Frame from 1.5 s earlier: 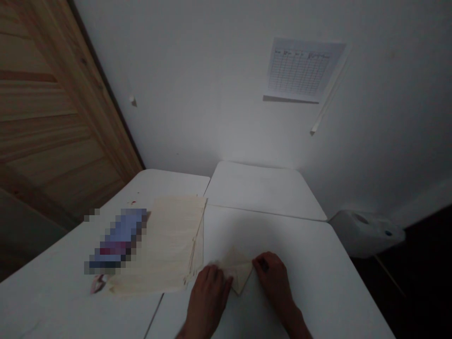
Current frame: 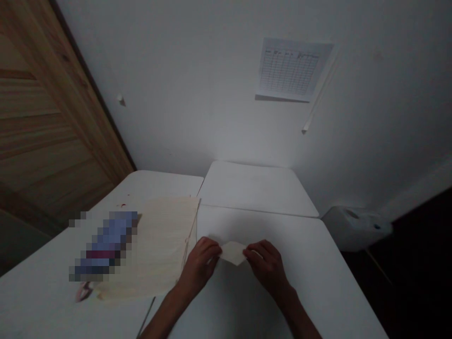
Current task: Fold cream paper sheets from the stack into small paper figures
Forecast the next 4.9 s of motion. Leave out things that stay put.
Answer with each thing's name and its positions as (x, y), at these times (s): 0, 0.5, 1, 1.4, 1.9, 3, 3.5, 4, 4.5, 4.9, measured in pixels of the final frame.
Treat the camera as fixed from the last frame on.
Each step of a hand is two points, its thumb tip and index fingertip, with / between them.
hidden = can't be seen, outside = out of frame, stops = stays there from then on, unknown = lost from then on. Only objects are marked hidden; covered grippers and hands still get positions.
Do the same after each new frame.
left hand: (219, 254)/(223, 256) (224, 272)/(233, 270) (220, 259)/(222, 264) (218, 263)/(219, 269) (221, 258)/(217, 266) (218, 260)/(221, 258) (220, 269)/(237, 261) (228, 266)/(237, 266) (226, 269)/(237, 268) (226, 273)/(238, 267)
right hand: (248, 255)/(242, 256) (248, 267)/(240, 268) (251, 262)/(247, 262) (250, 260)/(247, 263) (248, 256)/(247, 252) (248, 256)/(248, 252) (248, 257)/(247, 253) (248, 258)/(247, 254) (248, 258)/(247, 256) (248, 268)/(237, 266)

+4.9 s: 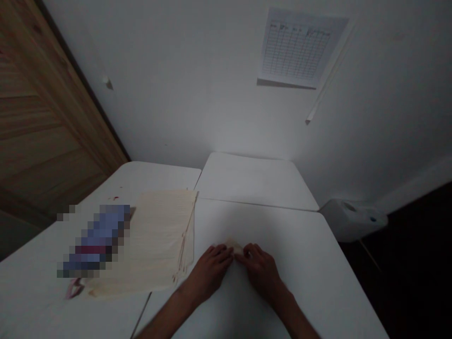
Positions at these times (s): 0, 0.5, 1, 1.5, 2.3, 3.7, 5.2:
folded cream paper: (235, 248) (235, 249) (236, 249) (236, 249) (228, 251) (235, 248) (238, 257)
left hand: (224, 266)/(236, 260) (224, 269)/(235, 260) (225, 268)/(235, 260) (225, 266)/(236, 259) (219, 269)/(229, 261) (223, 259)/(231, 252) (222, 265)/(229, 269)
right hand: (246, 261)/(235, 259) (258, 263)/(246, 256) (260, 261)/(254, 254) (253, 263)/(248, 258) (239, 253)/(230, 250) (257, 261)/(247, 255) (257, 261)/(257, 264)

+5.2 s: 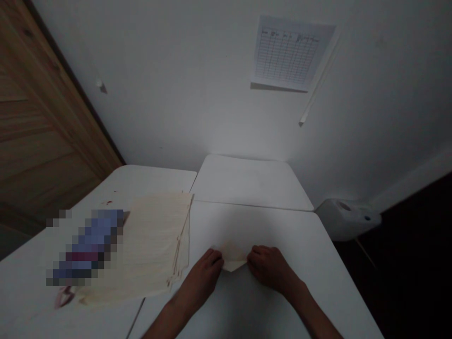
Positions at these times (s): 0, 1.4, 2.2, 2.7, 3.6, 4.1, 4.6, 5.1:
left hand: (217, 268)/(224, 272) (221, 256)/(225, 242) (215, 265)/(235, 257) (219, 262)/(235, 256) (229, 258)/(235, 251) (229, 257)/(232, 255) (230, 257)/(233, 254) (229, 256)/(235, 244)
right hand: (253, 262)/(253, 265) (249, 257)/(251, 259) (246, 271)/(236, 261) (254, 267)/(249, 262) (239, 255)/(235, 247) (246, 265)/(239, 253) (246, 259)/(247, 265) (244, 257)/(241, 257)

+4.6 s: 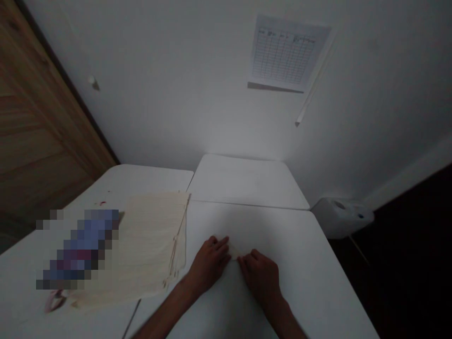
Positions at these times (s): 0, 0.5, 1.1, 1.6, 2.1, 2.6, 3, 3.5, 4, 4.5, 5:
folded cream paper: (233, 253) (233, 253) (226, 252) (221, 252) (224, 252) (225, 249) (225, 248) (225, 243) (224, 250) (225, 253) (224, 255)
left hand: (227, 256)/(229, 254) (226, 256)/(232, 244) (216, 256)/(222, 243) (199, 261)/(214, 248) (213, 265)/(220, 255) (212, 259)/(220, 257) (212, 258)/(221, 255) (222, 248)/(220, 231) (219, 249)/(223, 237) (215, 254)/(223, 251) (214, 255)/(223, 252)
right hand: (243, 258)/(244, 265) (241, 257)/(238, 257) (241, 259)/(231, 245) (242, 261)/(228, 241) (241, 257)/(231, 241) (236, 263)/(232, 248) (234, 259)/(231, 250) (228, 250)/(227, 239) (229, 247)/(225, 242) (237, 251)/(230, 248) (236, 256)/(227, 250)

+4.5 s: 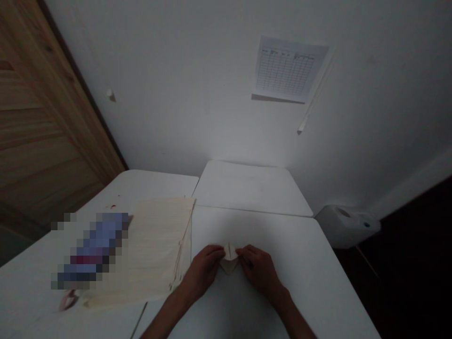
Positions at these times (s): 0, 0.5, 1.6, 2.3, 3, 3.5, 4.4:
folded cream paper: (230, 258) (229, 260) (227, 263) (226, 268) (228, 273) (228, 279) (225, 267)
left hand: (219, 258)/(227, 255) (219, 260)/(228, 257) (222, 268)/(227, 259) (221, 264)/(224, 252) (228, 257)/(229, 258) (228, 261)/(229, 264) (221, 248)/(222, 251)
right hand: (241, 257)/(234, 253) (240, 261)/(232, 255) (237, 270)/(229, 267) (234, 260)/(233, 248) (230, 260)/(230, 253) (228, 264)/(232, 259) (232, 257)/(232, 257)

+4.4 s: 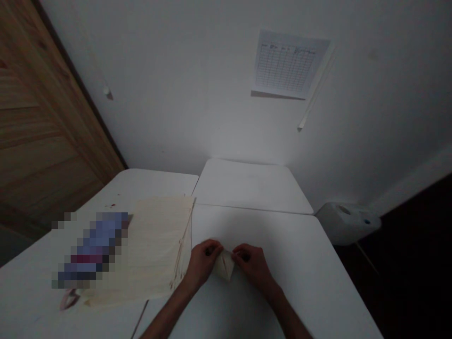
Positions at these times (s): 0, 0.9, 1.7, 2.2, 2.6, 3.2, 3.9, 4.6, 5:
left hand: (222, 246)/(222, 250) (215, 262)/(225, 256) (212, 266)/(227, 259) (215, 271)/(227, 263) (220, 271)/(229, 266) (222, 270)/(226, 267) (222, 272)/(226, 275) (220, 271)/(220, 264) (218, 276)/(219, 268)
right hand: (233, 255)/(232, 255) (233, 257)/(224, 247) (232, 259)/(222, 246) (233, 260)/(223, 245) (231, 254)/(223, 246) (225, 250)/(221, 248) (229, 257)/(222, 247) stops

